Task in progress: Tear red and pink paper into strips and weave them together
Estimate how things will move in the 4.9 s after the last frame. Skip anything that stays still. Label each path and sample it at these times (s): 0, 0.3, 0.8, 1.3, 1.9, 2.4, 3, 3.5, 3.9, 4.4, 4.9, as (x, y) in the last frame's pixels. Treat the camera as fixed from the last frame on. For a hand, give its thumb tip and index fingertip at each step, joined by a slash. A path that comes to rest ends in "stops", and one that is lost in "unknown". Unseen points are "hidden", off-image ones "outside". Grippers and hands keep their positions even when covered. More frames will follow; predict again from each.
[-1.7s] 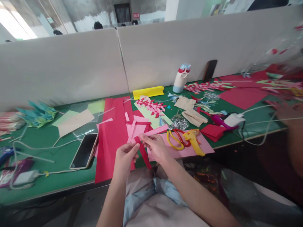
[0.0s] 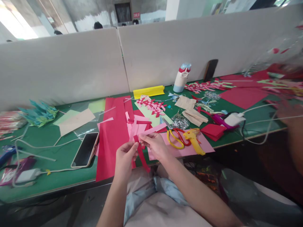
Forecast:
long red paper strip: (142, 155) (142, 155) (138, 158) (140, 153) (141, 151) (138, 151) (137, 155) (137, 155) (139, 150) (144, 142) (148, 157)
pink paper strip: (151, 131) (151, 131) (148, 134) (142, 132) (138, 130) (142, 132) (134, 131) (135, 132) (135, 139) hidden hidden
left hand: (138, 142)/(136, 143) (136, 140)/(135, 141) (134, 142)/(132, 143) (134, 139)/(133, 141) (132, 136)/(131, 138) (133, 137)/(132, 139) (137, 138)/(131, 132) (137, 138)/(135, 138) (138, 143)/(144, 149) (144, 157)/(147, 164) (146, 144)/(145, 148)
right hand: (139, 135)/(140, 139) (139, 136)/(140, 140) (142, 140)/(142, 142) (136, 147)/(138, 148) (137, 147)/(136, 152) (139, 142)/(141, 148) (139, 135)/(135, 135) (138, 134)/(139, 138) (140, 129)/(142, 132) (144, 123)/(146, 127) (147, 144)/(148, 147)

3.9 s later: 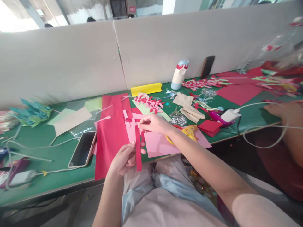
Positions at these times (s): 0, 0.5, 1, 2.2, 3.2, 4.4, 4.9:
long red paper strip: (138, 148) (142, 140) (147, 155) (134, 153) (140, 150) (143, 148) (144, 147)
pink paper strip: (134, 137) hidden hidden (143, 132) (161, 137) (161, 140) (150, 134)
folded red paper strip: (141, 120) (141, 120) (141, 120) (141, 120) (147, 119) (147, 120) (148, 116)
left hand: (136, 142)/(142, 147) (143, 155)/(146, 162) (144, 142)/(144, 146) (132, 135)/(130, 141) (144, 135)/(146, 137) (147, 136)/(150, 136) (141, 132)/(142, 133)
right hand: (138, 127)/(140, 130) (142, 121)/(145, 124) (145, 142)/(147, 144) (147, 120)/(147, 120) (149, 117)/(144, 117) (145, 117)/(145, 112) (149, 107)/(148, 105)

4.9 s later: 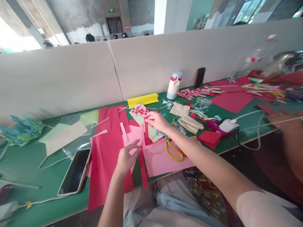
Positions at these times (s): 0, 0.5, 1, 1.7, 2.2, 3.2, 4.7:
long red paper strip: (143, 166) (121, 165) (118, 170) (116, 175) (115, 176) (115, 176) (121, 176)
pink paper strip: (149, 150) (130, 139) (133, 149) (130, 150) (130, 153) (128, 153) (126, 145)
folded red paper strip: (146, 131) (156, 133) (153, 142) (153, 149) (150, 155) (150, 156) (140, 156)
left hand: (140, 148)/(140, 149) (115, 150)/(116, 149) (113, 155)/(114, 155) (111, 157)/(111, 156) (110, 157)/(110, 157) (108, 158)/(109, 157) (115, 160)/(115, 161)
right hand: (146, 120)/(145, 119) (154, 121)/(154, 118) (151, 130)/(151, 128) (149, 137)/(149, 136) (146, 146)/(144, 146) (148, 146)/(148, 145) (145, 143)/(145, 143)

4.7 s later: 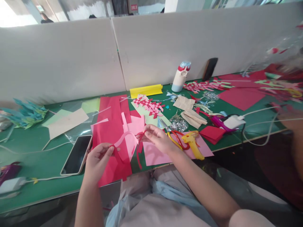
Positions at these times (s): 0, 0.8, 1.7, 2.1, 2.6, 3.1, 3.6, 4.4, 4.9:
long red paper strip: (120, 163) (124, 171) (128, 171) (128, 172) (128, 172) (129, 171) (128, 172) stops
pink paper strip: (126, 134) (130, 142) (136, 142) (139, 142) stops
folded red paper strip: (140, 145) (143, 144) (153, 145) (153, 146) (157, 145) (154, 146) (150, 146) (150, 145) (150, 148)
left hand: (114, 147)/(114, 148) (120, 148)/(120, 149) (127, 145)/(127, 142) (128, 148)/(129, 145) (128, 147)/(127, 148) (129, 147)/(129, 143) (129, 148)/(130, 143) (130, 148)/(131, 146) (130, 148)/(131, 146)
right hand: (145, 133)/(145, 133) (145, 134)/(145, 133) (154, 130)/(154, 130) (153, 132)/(154, 132) (155, 133)/(156, 134) (151, 134)/(152, 135) (147, 135)/(147, 135) (147, 133)/(150, 133) (145, 136)/(148, 135)

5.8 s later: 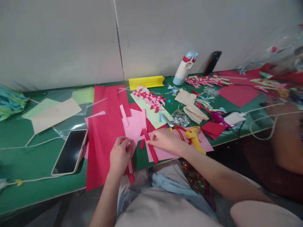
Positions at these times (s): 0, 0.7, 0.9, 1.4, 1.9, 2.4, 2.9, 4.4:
long red paper strip: (130, 172) (130, 171) (130, 171) (130, 171) (130, 171) (130, 165) (127, 166) (136, 152)
pink paper strip: (139, 138) (139, 138) (141, 137) (140, 137) (140, 137) (135, 136) (132, 139) (143, 116)
folded red paper strip: (151, 146) (155, 145) (156, 143) (153, 143) (149, 147) (143, 151) (140, 154) hidden
left hand: (130, 144)/(132, 142) (130, 144)/(132, 141) (130, 144)/(132, 141) (130, 144)/(131, 141) (130, 144)/(131, 141) (121, 144)/(125, 139) (117, 145)/(118, 140) (124, 131)/(119, 130)
right hand: (147, 140)/(154, 141) (150, 137)/(152, 139) (154, 135)/(157, 139) (150, 134)/(152, 136) (145, 142)/(149, 134) (141, 144)/(146, 138) (137, 148)/(142, 143) unknown

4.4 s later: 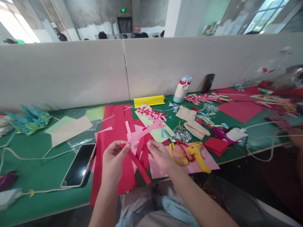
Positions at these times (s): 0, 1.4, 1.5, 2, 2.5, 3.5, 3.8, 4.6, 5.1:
long red paper strip: (138, 164) (141, 168) (140, 169) (139, 169) (143, 171) (143, 170) (138, 171) (137, 163) (136, 162)
pink paper strip: (145, 131) (147, 138) (147, 138) (147, 140) (145, 138) (148, 138) (150, 140) (145, 134) (145, 133)
folded red paper strip: hidden (152, 155) (152, 155) (153, 153) (150, 161) (148, 162) (147, 165) (144, 169) (144, 166)
left hand: (129, 145)/(125, 143) (133, 147)/(130, 147) (132, 147)/(129, 146) (130, 147)/(127, 146) (134, 148)/(131, 147) (135, 149)/(132, 150) (134, 149)/(131, 147) (129, 143)/(125, 143) (131, 144)/(128, 144)

